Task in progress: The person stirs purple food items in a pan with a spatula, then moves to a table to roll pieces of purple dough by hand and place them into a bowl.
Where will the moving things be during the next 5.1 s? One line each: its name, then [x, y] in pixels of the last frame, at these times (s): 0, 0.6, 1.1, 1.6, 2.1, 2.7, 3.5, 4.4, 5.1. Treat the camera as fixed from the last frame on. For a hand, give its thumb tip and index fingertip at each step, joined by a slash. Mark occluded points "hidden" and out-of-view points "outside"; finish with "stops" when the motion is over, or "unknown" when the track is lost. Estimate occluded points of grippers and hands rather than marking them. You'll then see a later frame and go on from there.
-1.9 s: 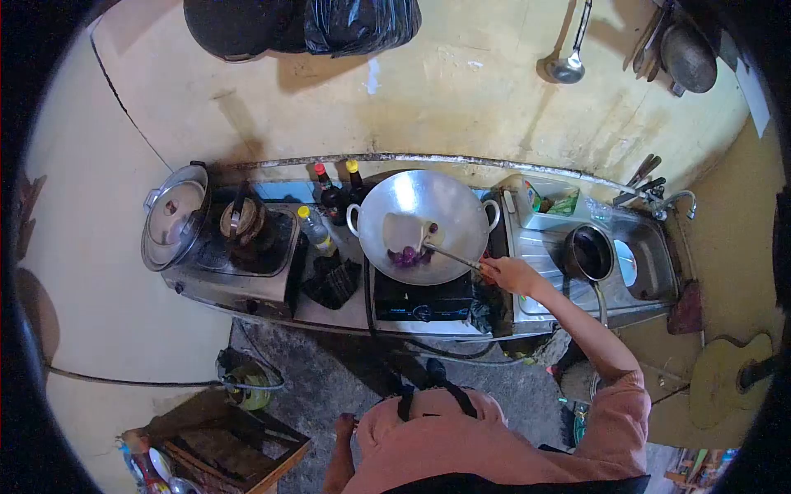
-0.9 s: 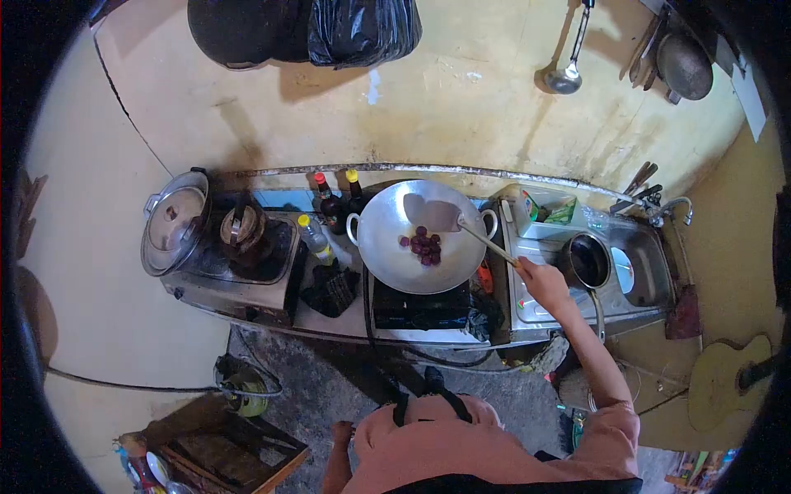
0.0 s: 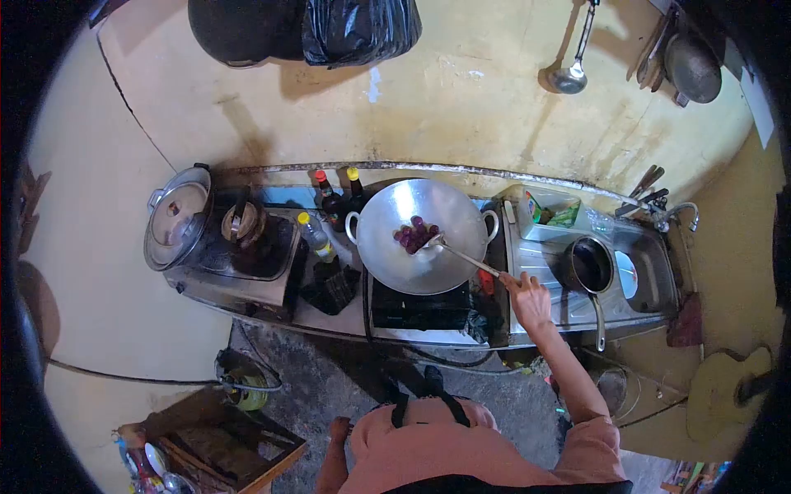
metal spatula with wooden handle: [462, 256] [443, 224] [435, 234] [472, 230] [482, 234] [476, 239] [473, 256] stops
left hand: [348, 416]/[349, 416] [350, 421]/[351, 419] [352, 424]/[352, 422] [357, 424]/[355, 420] [350, 416]/[352, 417] [352, 416]/[354, 417] [352, 417]/[352, 417] [356, 422]/[354, 423] [359, 428]/[356, 426]
right hand: [516, 289]/[507, 275] [493, 260]/[484, 244] [491, 269]/[479, 252] [527, 263]/[517, 247] [518, 278]/[521, 269] [513, 282]/[515, 268] [519, 306]/[521, 291] [511, 307]/[514, 294] [510, 309]/[513, 295]

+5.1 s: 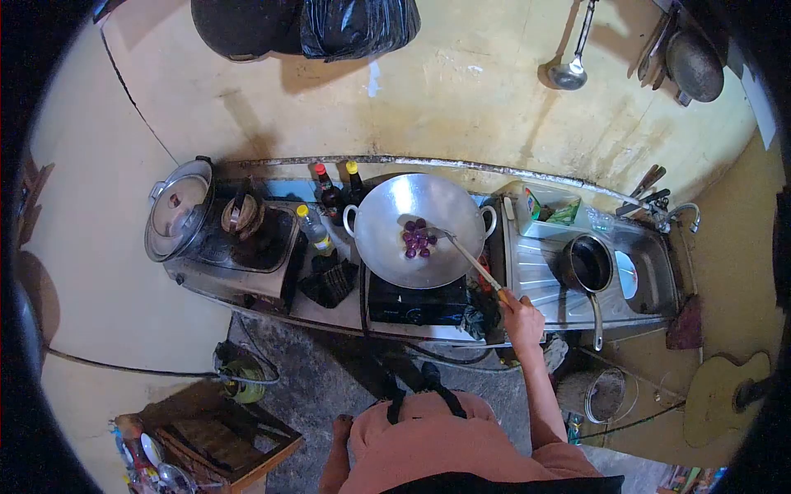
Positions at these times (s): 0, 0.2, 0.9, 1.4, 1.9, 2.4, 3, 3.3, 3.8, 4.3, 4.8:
metal spatula with wooden handle: [465, 252] [466, 249] [454, 260] [448, 264] [447, 266] [451, 261] [455, 262] [453, 261] [444, 263] [471, 230] [472, 216]
right hand: [505, 304]/[509, 291] [506, 302]/[510, 289] [498, 312]/[503, 297] [491, 317]/[496, 303] [489, 318]/[493, 305] [494, 316]/[499, 301] [498, 318]/[502, 304] [495, 315]/[499, 302] [488, 313]/[492, 301] [513, 264]/[516, 256] [503, 233]/[503, 231]

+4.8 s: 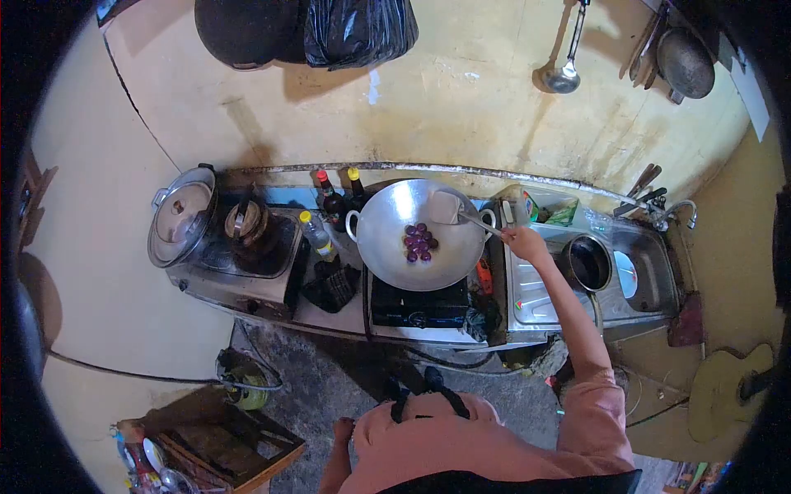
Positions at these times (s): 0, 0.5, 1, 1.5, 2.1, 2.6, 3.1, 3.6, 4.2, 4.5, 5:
metal spatula with wooden handle: [471, 219] [455, 240] [435, 245] [467, 228] [443, 253] [439, 257] [454, 254] [467, 219] [439, 250] [438, 247] [443, 237]
batch of fried purple balls: [419, 242] [416, 245] [404, 253] [408, 255] [406, 255] [411, 265] [409, 243] [419, 236] [406, 245] [404, 248] [408, 255]
right hand: [502, 235]/[501, 232] [488, 249]/[485, 251] [481, 260]/[479, 256] [498, 244]/[496, 242] [484, 260]/[480, 265] [482, 271]/[479, 269] [500, 274]/[499, 269] [499, 245]/[500, 241] [479, 262]/[477, 269] [485, 265]/[482, 266] [491, 260]/[487, 254]

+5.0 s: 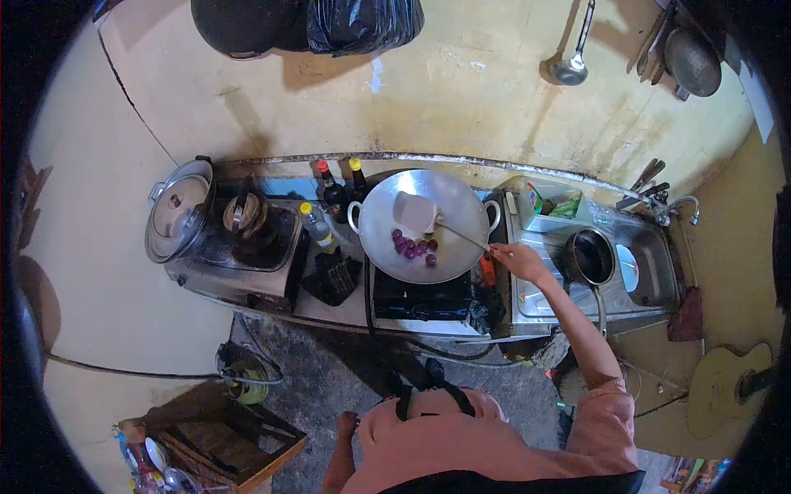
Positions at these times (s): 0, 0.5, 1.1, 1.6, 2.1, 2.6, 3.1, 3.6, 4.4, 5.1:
metal spatula with wooden handle: [449, 228] [465, 227] [443, 237] [443, 246] [442, 244] [436, 240] [444, 231] [446, 235] [444, 226] [493, 251]
batch of fried purple balls: [413, 247] [415, 242] [413, 244] [419, 240] [414, 239] [408, 244] [411, 247] [419, 244] [421, 235] [432, 236]
right hand: [497, 252]/[493, 247] [497, 243]/[498, 244] [486, 252]/[484, 258] [497, 246]/[496, 242] [483, 259]/[478, 261] [478, 262]/[475, 257] [487, 260]/[486, 252] [485, 264]/[484, 260] [503, 260]/[491, 244] [555, 281]/[541, 266]

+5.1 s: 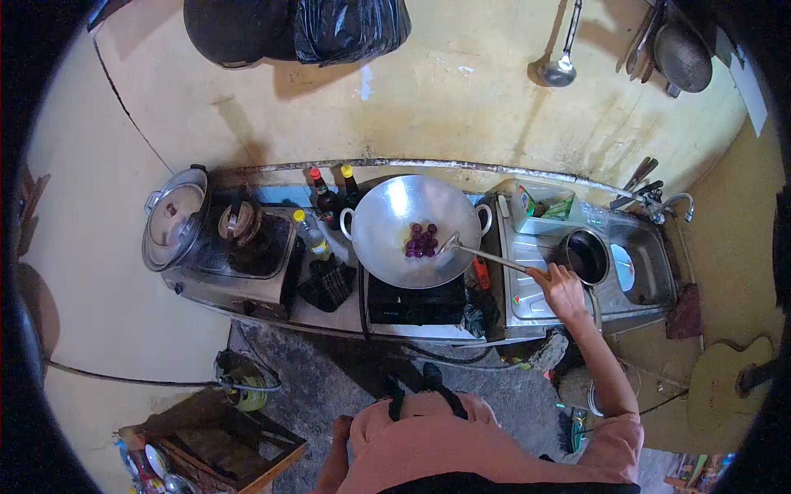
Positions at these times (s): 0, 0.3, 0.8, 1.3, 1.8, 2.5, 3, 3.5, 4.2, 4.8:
metal spatula with wooden handle: [483, 254] [469, 247] [452, 220] [465, 232] [470, 234] [480, 251] [495, 263] stops
left hand: [351, 417]/[350, 418] [350, 412]/[350, 412] [350, 414]/[349, 414] [353, 417]/[349, 415] [351, 408]/[351, 410] [359, 417]/[357, 413] [364, 415]/[363, 416] [369, 419]/[364, 419] [365, 427]/[366, 427] outside
right hand: [547, 282]/[532, 268] [529, 275]/[514, 260] [491, 258]/[489, 246] [515, 273]/[508, 259] [513, 279]/[511, 265] [537, 285]/[543, 278] [548, 292]/[552, 284] [546, 293]/[549, 284] [546, 279]/[554, 265] outside

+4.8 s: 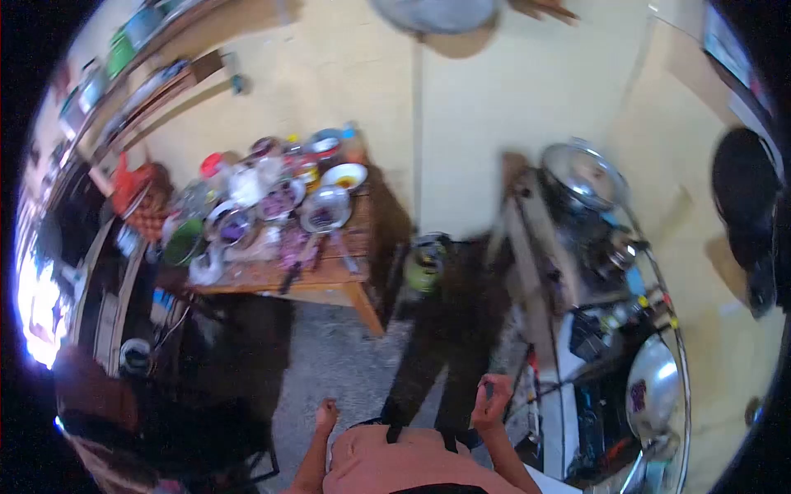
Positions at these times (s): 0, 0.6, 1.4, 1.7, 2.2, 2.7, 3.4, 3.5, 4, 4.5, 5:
left hand: [334, 405]/[333, 402] [217, 276]/[218, 273] [194, 226]/[187, 220] [193, 219]/[189, 212] [201, 217]/[202, 209] [222, 221]/[226, 208] [217, 205]/[223, 205] [209, 198]/[217, 197] [213, 205]/[212, 207] [225, 207]/[234, 203] [211, 209]/[228, 210]
right hand: [481, 388]/[485, 381] [261, 272]/[258, 259] [232, 235]/[232, 223] [231, 232]/[233, 224] [231, 233]/[232, 222] [229, 227]/[233, 219] [225, 228]/[231, 220] [229, 229]/[236, 223] [234, 238]/[236, 230] [208, 201]/[214, 190] [218, 198]/[220, 203]

